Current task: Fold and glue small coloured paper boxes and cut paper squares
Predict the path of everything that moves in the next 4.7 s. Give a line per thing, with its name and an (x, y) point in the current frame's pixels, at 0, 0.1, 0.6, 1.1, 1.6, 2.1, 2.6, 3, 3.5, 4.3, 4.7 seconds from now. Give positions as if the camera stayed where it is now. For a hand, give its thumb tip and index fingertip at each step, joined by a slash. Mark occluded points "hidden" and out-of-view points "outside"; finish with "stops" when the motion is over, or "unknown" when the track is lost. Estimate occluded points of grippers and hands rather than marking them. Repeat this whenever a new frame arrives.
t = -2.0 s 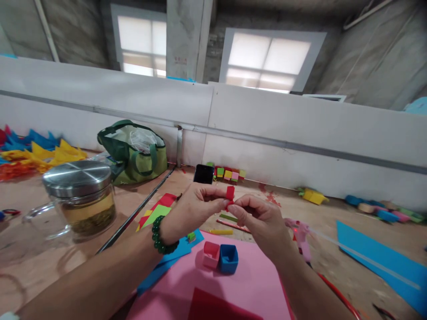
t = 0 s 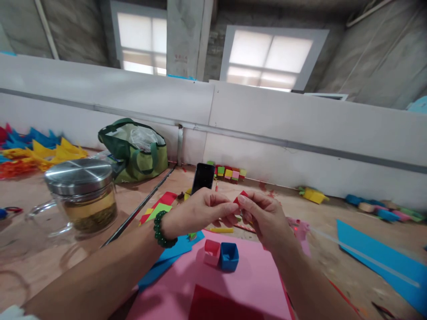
small red folded paper piece: (240, 199) (238, 200) (237, 200) (236, 198) (234, 198) (233, 196) (231, 197) (231, 198) (229, 197) (240, 199) (238, 201)
left hand: (239, 210)/(238, 222) (239, 209)/(237, 221) (235, 203)/(239, 215) (236, 204)/(236, 213) (235, 205)/(235, 215) (231, 205)/(234, 213) (232, 205)/(231, 216) (230, 205)/(230, 218) (231, 202)/(231, 214) (238, 200)/(235, 215) (239, 207)/(233, 218)
right hand: (236, 198)/(236, 207) (236, 198)/(236, 206) (239, 196)/(238, 203) (239, 195)/(236, 202) (234, 198)/(236, 192) (233, 201)/(233, 203) (232, 202)/(231, 203) (235, 204)/(231, 206) (236, 212)/(225, 208) (233, 203)/(236, 210) (237, 200)/(235, 208)

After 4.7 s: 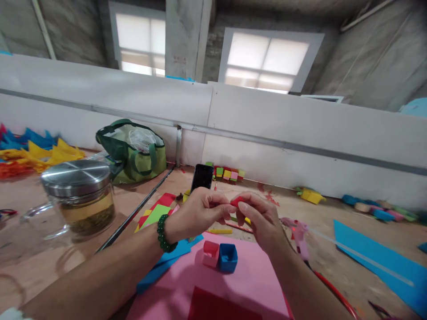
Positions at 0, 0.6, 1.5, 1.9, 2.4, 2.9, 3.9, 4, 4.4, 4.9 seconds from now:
small red folded paper piece: (237, 202) (232, 207) (235, 200) (236, 200) (234, 199) (232, 202) (227, 207) (226, 207) (226, 208) (232, 202)
left hand: (238, 209)/(231, 219) (235, 195)/(235, 216) (232, 206)/(229, 215) (234, 205)/(231, 215) (231, 192)/(231, 212) (230, 207)/(230, 214) (229, 203)/(230, 213) (229, 203)/(230, 213) (230, 206)/(230, 211) (239, 211)/(241, 207)
right hand: (236, 201)/(233, 209) (234, 197)/(234, 206) (233, 197)/(234, 209) (232, 199)/(233, 208) (234, 198)/(233, 204) (233, 199)/(231, 208) (236, 211)/(224, 205) (237, 212)/(223, 206) (234, 204)/(232, 205) (236, 196)/(233, 200)

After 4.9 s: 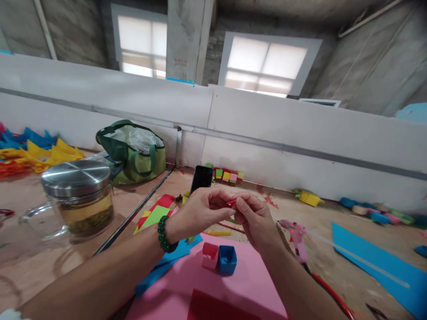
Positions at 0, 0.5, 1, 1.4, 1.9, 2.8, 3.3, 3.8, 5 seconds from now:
small red folded paper piece: (232, 204) (232, 203) (230, 206) (230, 191) (230, 203) (228, 200) (229, 203) (229, 201) (236, 199)
left hand: (239, 213)/(241, 208) (229, 207)/(237, 213) (232, 209)/(233, 215) (235, 202)/(237, 194) (236, 212)/(235, 220) (234, 209)/(233, 216) (233, 211)/(233, 221) (238, 207)/(235, 217) (236, 202)/(238, 215)
right hand: (235, 198)/(232, 201) (234, 203)/(234, 202) (233, 202)/(235, 208) (232, 198)/(231, 198) (232, 203)/(232, 204) (233, 205)/(230, 207) (231, 206)/(229, 209) (231, 214)/(226, 219) (233, 204)/(232, 200)

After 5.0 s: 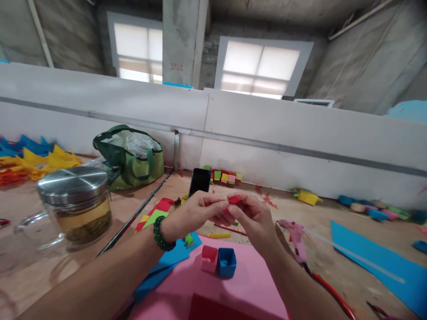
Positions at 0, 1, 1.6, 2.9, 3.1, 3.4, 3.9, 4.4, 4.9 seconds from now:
small red folded paper piece: (233, 201) (220, 207) (228, 197) (229, 212) (229, 215) (229, 217) (237, 213) (232, 200) (229, 208)
left hand: (233, 203)/(235, 216) (220, 212)/(237, 197) (221, 213)/(225, 207) (231, 219)/(237, 209) (231, 221)/(239, 209) (230, 219)/(240, 196) (227, 234)/(235, 182) (226, 206)/(229, 188) (226, 206)/(227, 205)
right hand: (230, 205)/(229, 201) (227, 213)/(224, 210) (235, 202)/(233, 200) (232, 215)/(229, 211) (231, 217)/(228, 213) (230, 218)/(227, 213) (239, 216)/(236, 214) (237, 207)/(237, 206) (233, 207)/(232, 204)

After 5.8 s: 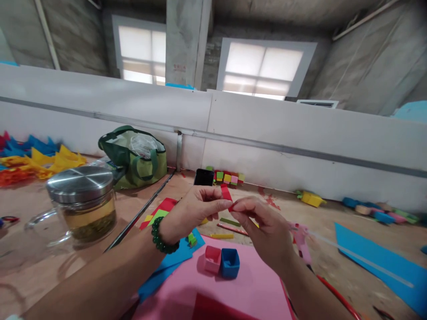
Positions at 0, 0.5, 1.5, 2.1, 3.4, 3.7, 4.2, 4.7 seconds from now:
small red folded paper piece: (227, 196) (224, 205) (217, 286) (216, 289) (224, 290) (223, 288) (222, 292) (215, 293)
left hand: (236, 203)/(224, 210) (234, 215)/(223, 222) (222, 280)/(209, 289) (225, 287)/(212, 293) (225, 303)/(223, 307) (225, 296)/(223, 302) (224, 302)/(220, 306) (214, 283)/(215, 288)
right hand: (235, 211)/(234, 213) (227, 224)/(230, 225) (220, 299)/(223, 293) (217, 297)/(221, 302) (227, 281)/(229, 277) (225, 281)/(223, 277) (222, 285)/(220, 292) (220, 301)/(218, 291)

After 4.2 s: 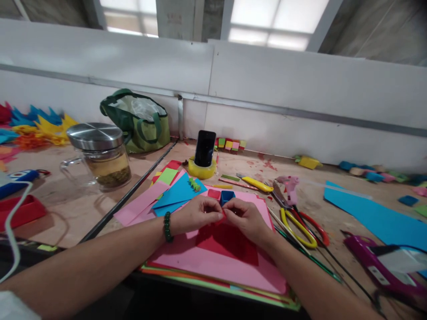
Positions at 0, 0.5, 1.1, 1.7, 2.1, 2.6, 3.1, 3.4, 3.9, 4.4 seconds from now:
left hand: (224, 217)/(221, 221) (217, 205)/(217, 210) (219, 205)/(225, 205) (218, 213)/(228, 213) (219, 199)/(222, 199) (226, 210)/(221, 205) (225, 209)/(219, 208) (222, 207)/(221, 207) (223, 210)/(223, 209) (224, 209)/(220, 207)
right hand: (223, 210)/(221, 215) (221, 216)/(219, 211) (224, 213)/(220, 217) (219, 216)/(224, 206) (223, 215)/(221, 199) (225, 211)/(222, 208) (222, 216)/(219, 210) (226, 214)/(222, 210) (230, 206)/(226, 209) (226, 210)/(221, 209)

